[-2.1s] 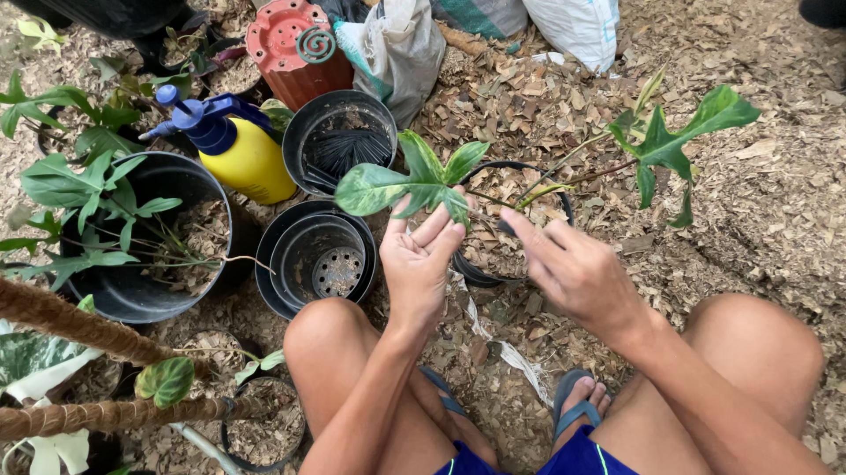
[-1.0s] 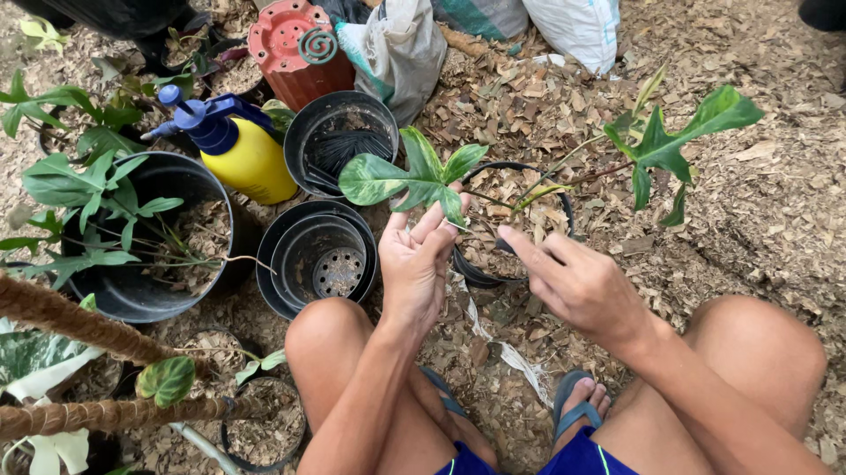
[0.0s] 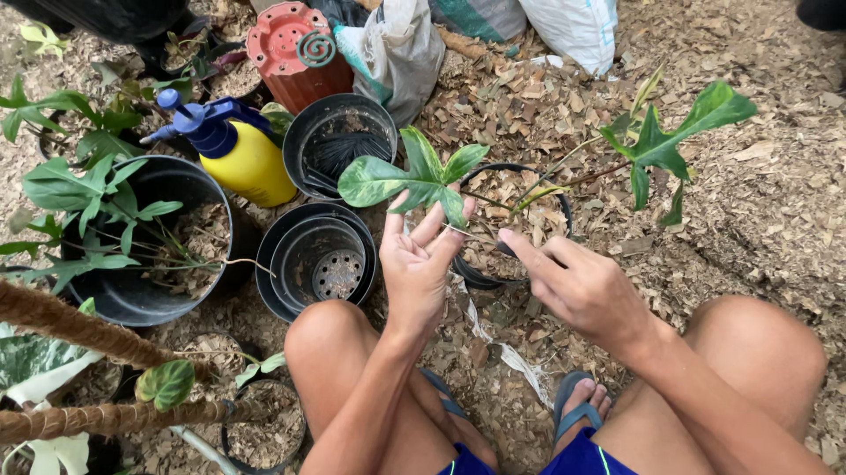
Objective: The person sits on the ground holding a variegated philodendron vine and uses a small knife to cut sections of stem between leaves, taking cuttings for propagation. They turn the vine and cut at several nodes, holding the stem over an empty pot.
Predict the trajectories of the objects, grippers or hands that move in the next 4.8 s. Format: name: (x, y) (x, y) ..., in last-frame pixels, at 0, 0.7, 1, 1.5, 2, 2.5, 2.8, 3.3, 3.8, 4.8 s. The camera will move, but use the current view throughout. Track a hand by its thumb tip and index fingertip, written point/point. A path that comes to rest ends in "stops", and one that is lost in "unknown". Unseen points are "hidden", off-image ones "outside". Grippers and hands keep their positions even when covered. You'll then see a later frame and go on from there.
left hand: (460, 233)/(420, 182) (458, 234)/(419, 182) (457, 233)/(413, 184) (458, 234)/(415, 186) (456, 237)/(427, 185) (445, 217)/(439, 191) (442, 220)/(448, 198) (451, 229)/(429, 190) (450, 235)/(420, 186) (431, 227)/(439, 193)
right hand: (539, 266)/(509, 225) (542, 268)/(514, 222) (542, 272)/(513, 224) (542, 274)/(511, 227) (542, 273)/(510, 230) (543, 280)/(509, 238) (544, 284)/(506, 243) (549, 266)/(520, 226) (549, 278)/(515, 236) (541, 280)/(509, 237)

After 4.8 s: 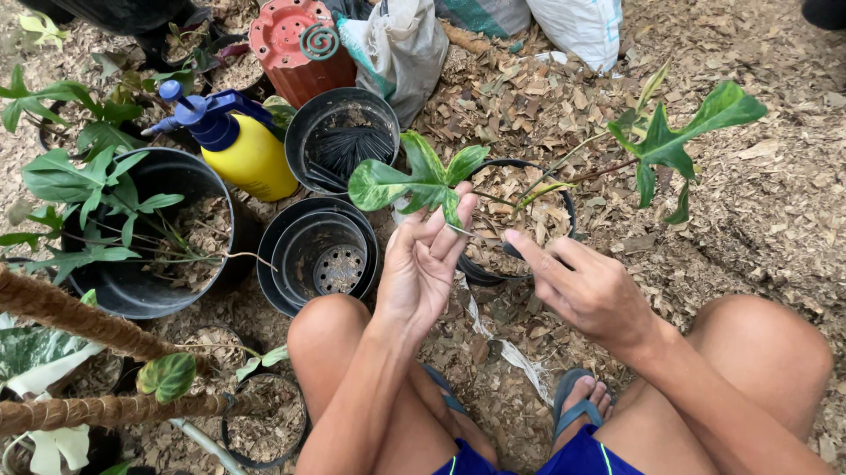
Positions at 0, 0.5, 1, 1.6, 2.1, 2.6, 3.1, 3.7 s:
left hand: (433, 222)/(442, 188) (444, 219)/(450, 192) (443, 220)/(447, 193) (438, 216)/(420, 186) stops

